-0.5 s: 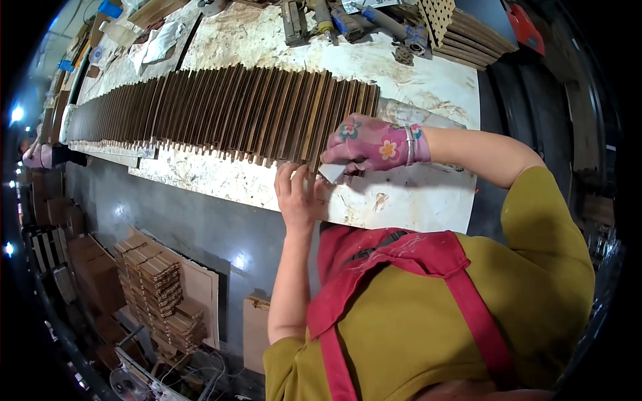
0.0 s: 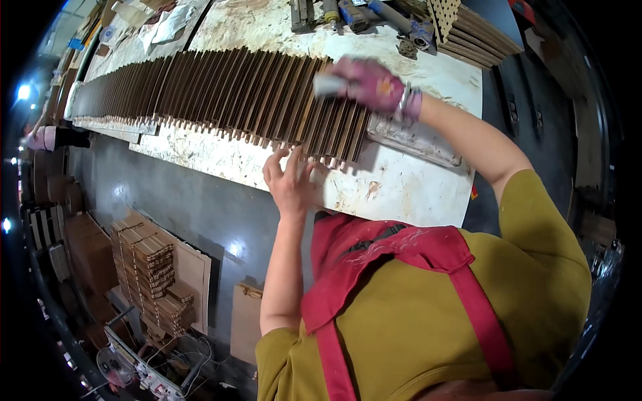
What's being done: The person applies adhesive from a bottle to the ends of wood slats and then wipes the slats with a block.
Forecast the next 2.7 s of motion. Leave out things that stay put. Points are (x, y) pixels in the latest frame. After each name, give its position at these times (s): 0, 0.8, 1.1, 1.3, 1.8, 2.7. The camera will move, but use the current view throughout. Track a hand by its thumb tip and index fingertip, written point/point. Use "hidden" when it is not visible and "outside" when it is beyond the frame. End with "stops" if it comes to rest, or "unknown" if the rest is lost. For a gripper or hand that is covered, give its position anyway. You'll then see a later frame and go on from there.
small pale gray wiping block: (327, 85) (338, 99) (345, 70) (341, 161) (345, 143) hidden
left hand: (310, 165)/(297, 151) (342, 175)/(326, 162) (341, 173)/(325, 161) (342, 173)/(323, 162) (340, 173)/(325, 162) (342, 171)/(329, 160)
right hand: (328, 102)/(324, 91) (343, 110)/(338, 92) (348, 86)/(341, 72) (351, 152)/(340, 135) (359, 152)/(345, 135) (393, 71)/(382, 53)

